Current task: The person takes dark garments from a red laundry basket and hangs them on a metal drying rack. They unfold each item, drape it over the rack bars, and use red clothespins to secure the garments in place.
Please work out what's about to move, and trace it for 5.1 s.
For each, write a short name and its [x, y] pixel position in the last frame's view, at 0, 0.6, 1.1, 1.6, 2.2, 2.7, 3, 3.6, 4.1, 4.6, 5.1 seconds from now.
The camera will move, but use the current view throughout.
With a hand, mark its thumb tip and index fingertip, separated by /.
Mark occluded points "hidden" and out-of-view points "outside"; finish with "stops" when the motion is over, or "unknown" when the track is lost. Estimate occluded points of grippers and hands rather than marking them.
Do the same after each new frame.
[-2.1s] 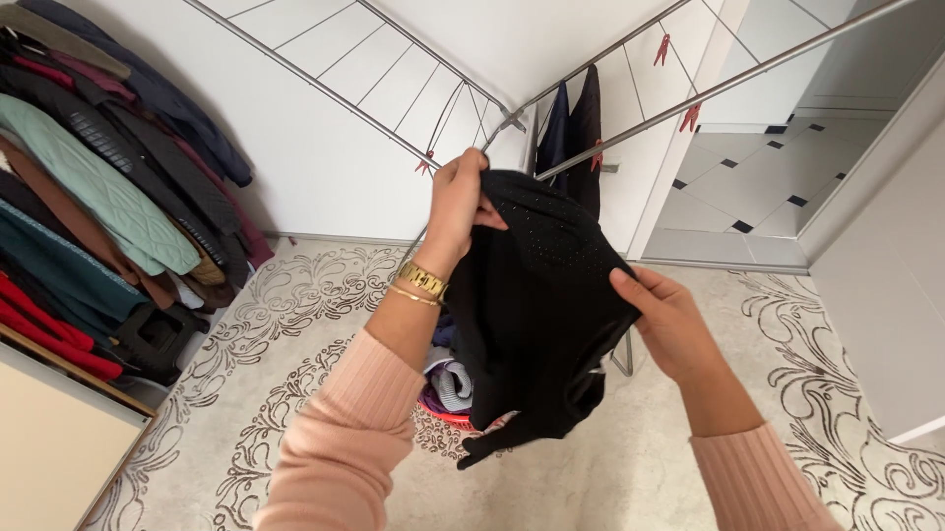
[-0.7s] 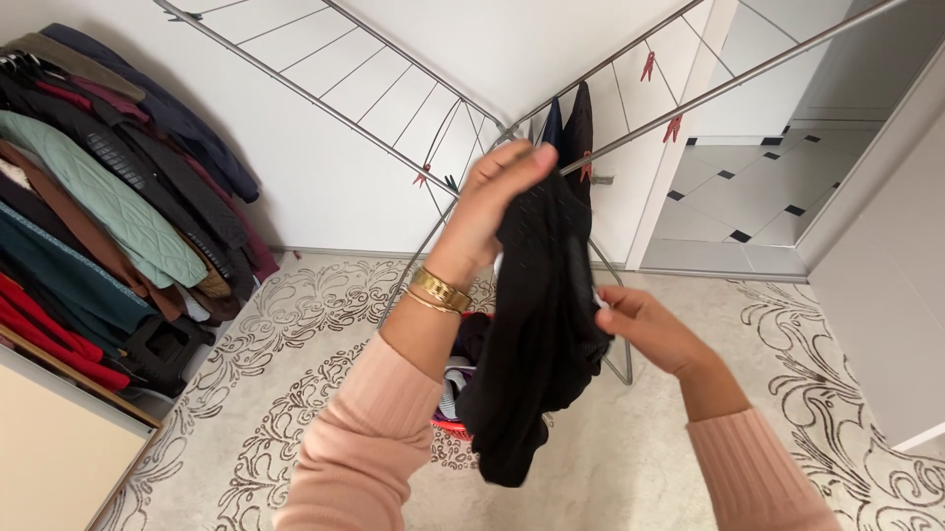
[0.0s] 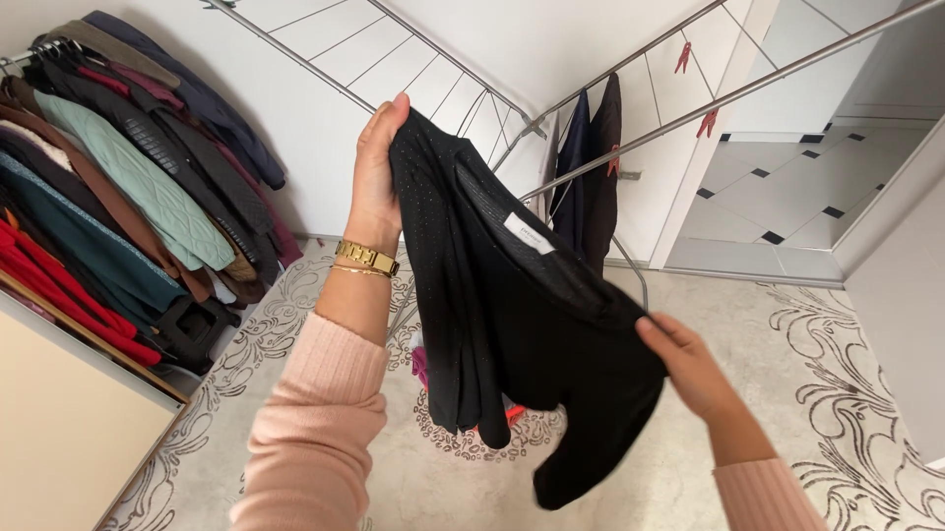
black long-sleeved top: [517, 310] [593, 296] [631, 330] [650, 344] [668, 283] [638, 424] [645, 381] [673, 290] [665, 324] [679, 280] [696, 276]
left hand: [406, 98]/[389, 138] [440, 159]/[406, 190] [474, 195]/[450, 211] [526, 222]/[519, 217] [521, 307]/[519, 300] [528, 288]/[526, 283] [525, 284]/[520, 280] [564, 187]/[561, 187] [650, 128]/[643, 144] [751, 138]/[725, 101] [791, 175]/[745, 87]
right hand: [639, 325]/[627, 323] [791, 220]/[800, 219] [818, 273]/[810, 257] [848, 255]/[863, 255] [808, 387]/[823, 410] [808, 337]/[802, 345] [806, 335]/[801, 342] [859, 217]/[857, 212] [801, 142]/[795, 141] [756, 104]/[758, 99] [768, 85]/[773, 81]

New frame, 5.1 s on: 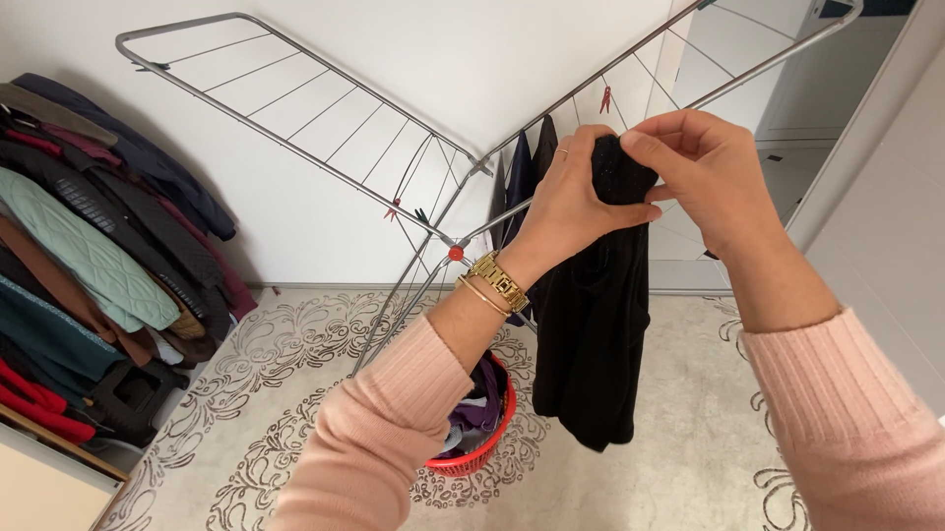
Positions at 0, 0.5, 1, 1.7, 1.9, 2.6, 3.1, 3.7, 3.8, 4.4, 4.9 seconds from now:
black long-sleeved top: [595, 310] [616, 323] [635, 256] [665, 231] [659, 205] [551, 124] [556, 51] [594, 23] [596, 32] [582, 69] [589, 78]
left hand: [660, 215]/[615, 139] [688, 190]/[656, 159] [704, 121]/[673, 75] [741, 65]/[703, 40] [733, 49]/[698, 29] outside outside outside outside outside [609, 28]/[600, 14]
right hand: [627, 139]/[634, 135] [694, 133]/[674, 141] [672, 317]/[717, 274] [601, 315]/[692, 276] [591, 292]/[666, 264] [548, 190]/[564, 192] [599, 101]/[613, 91] [632, 68]/[644, 54] [627, 78]/[642, 62] [599, 102]/[617, 90] [592, 93]/[630, 84]

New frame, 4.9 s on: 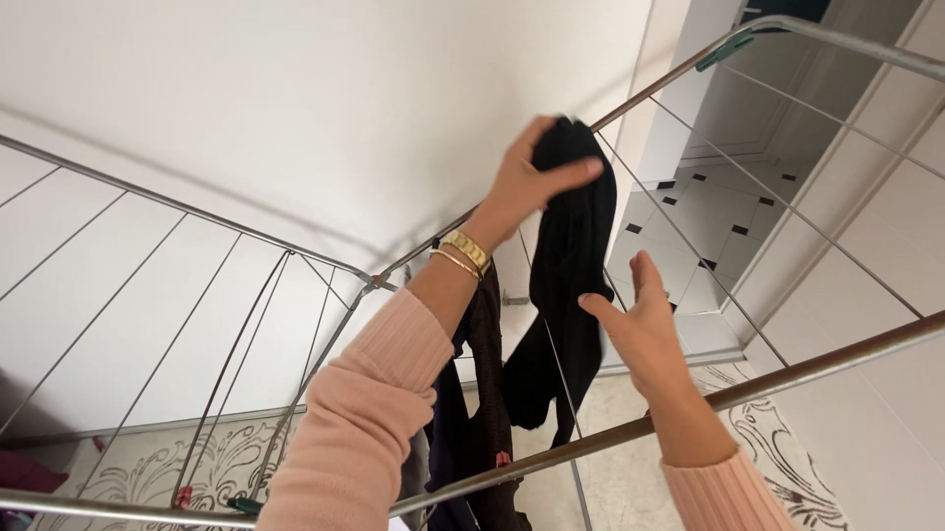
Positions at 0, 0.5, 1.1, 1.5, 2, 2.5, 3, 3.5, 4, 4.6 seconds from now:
black long-sleeved top: [569, 273] [569, 339] [593, 367] [603, 363] [616, 358] [616, 341] [630, 318] [610, 323] [596, 293] [612, 258]
left hand: [612, 173]/[581, 127] [610, 291]/[619, 247] [611, 288]/[618, 276] [616, 275]/[627, 255] [547, 235]/[575, 204] [528, 219]/[541, 200] [537, 196]/[536, 183] [505, 164]/[521, 150] [503, 124]/[517, 111] [519, 75]/[530, 65]
right hand: [577, 301]/[644, 259] [590, 281]/[623, 252] [626, 288]/[634, 269] [606, 287]/[634, 285] [640, 296]/[653, 288] [690, 297]/[684, 266] [730, 290]/[730, 250] [648, 312]/[672, 272] [675, 298]/[702, 270] [703, 250]/[744, 220]

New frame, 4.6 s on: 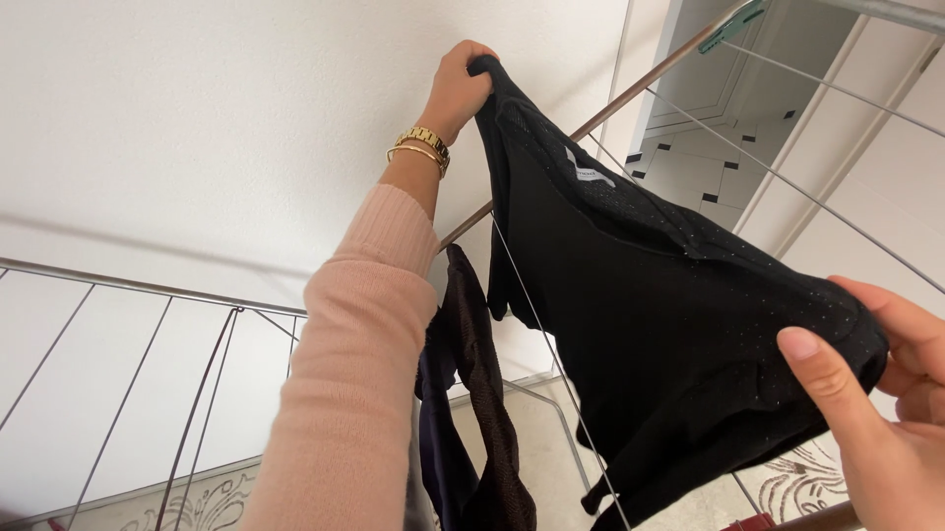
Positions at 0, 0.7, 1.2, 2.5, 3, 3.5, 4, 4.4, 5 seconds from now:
black long-sleeved top: [635, 317] [520, 357] [487, 376] [532, 374] [544, 384] [542, 408] [542, 408] [543, 420] [567, 435]
left hand: [485, 79]/[498, 66] [375, 132]/[389, 120] [352, 207]/[363, 198] [488, 262]/[485, 248] [478, 333]/[499, 321] [531, 433]/[544, 415] outside outside outside/[676, 494]
right hand: [786, 337]/[833, 286] [581, 524]/[609, 428] outside/[478, 486] [559, 485]/[575, 453] outside outside outside outside [661, 518]/[647, 522]

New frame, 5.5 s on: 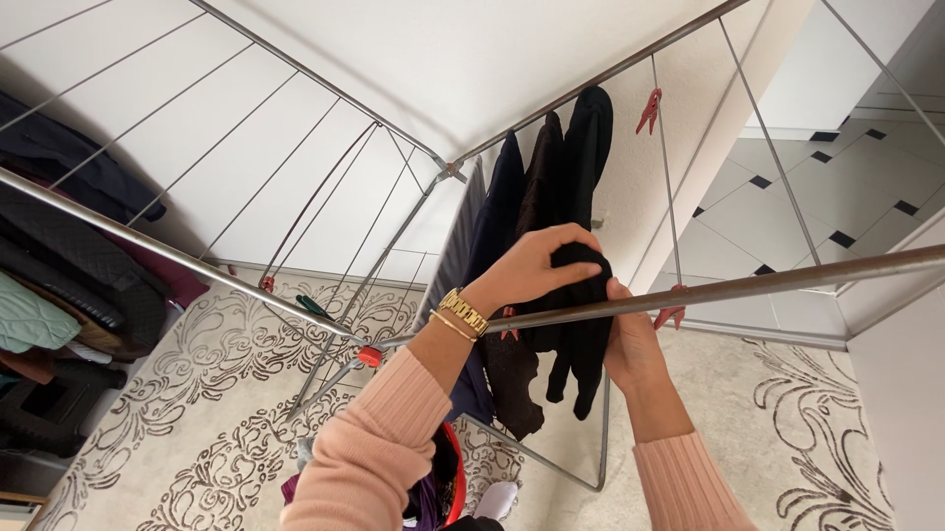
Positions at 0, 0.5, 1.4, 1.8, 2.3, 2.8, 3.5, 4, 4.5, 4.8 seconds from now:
black long-sleeved top: [580, 258] [572, 267] [577, 236] [571, 249] [571, 250] [577, 258] [578, 263] [581, 251] [575, 256] [575, 258]
left hand: [596, 267]/[605, 249] [500, 236]/[511, 216] [545, 278]/[598, 259] [529, 249]/[538, 223] [539, 252]/[520, 245] [562, 261]/[547, 326] [566, 340]/[551, 302] [581, 313]/[572, 300] [567, 319]/[555, 323] [573, 340]/[560, 342]
right hand: [612, 277]/[598, 281] [604, 326]/[601, 299] [598, 261]/[592, 247] [624, 261]/[606, 257] [615, 292]/[611, 279] [595, 317]/[603, 282] [589, 299]/[590, 282] [587, 286]/[590, 275] [592, 298]/[596, 286] [592, 320]/[601, 315]

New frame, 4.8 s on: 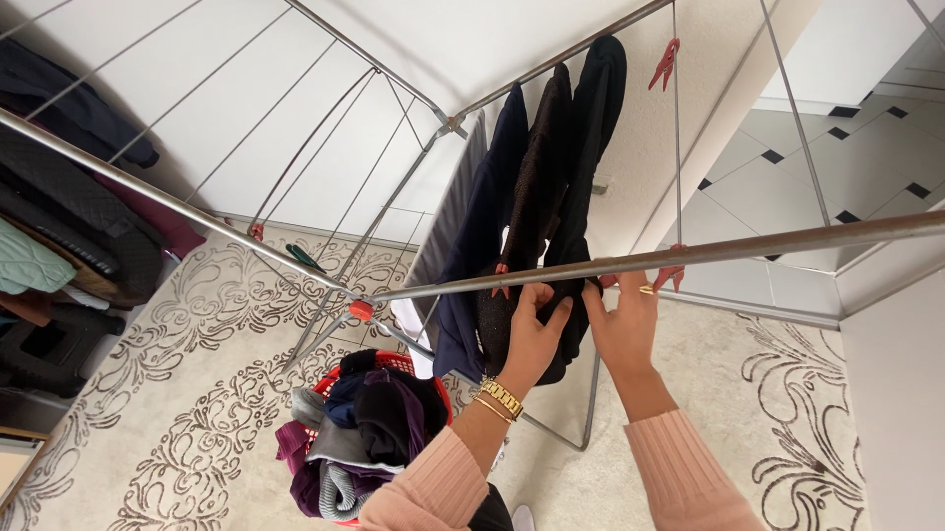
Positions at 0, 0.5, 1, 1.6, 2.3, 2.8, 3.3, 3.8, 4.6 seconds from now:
black long-sleeved top: [577, 221] [583, 222] [579, 214] [579, 214] [579, 214] [593, 189] [592, 166] [589, 156] [586, 159]
left hand: [568, 299]/[555, 301] [523, 368]/[507, 375] [487, 341]/[490, 338] [562, 103]/[566, 104] outside [574, 4]/[575, 11] [609, 8]/outside [607, 18]/[605, 5] [563, 3]/[551, 16]
right hand: [589, 279]/[598, 275] [622, 339]/[629, 335] [621, 327]/[614, 313] [636, 29]/[635, 35] [630, 19]/[632, 11] [616, 84]/[621, 61] [634, 21]/[635, 17] [613, 18]/outside [623, 17]/[628, 15]

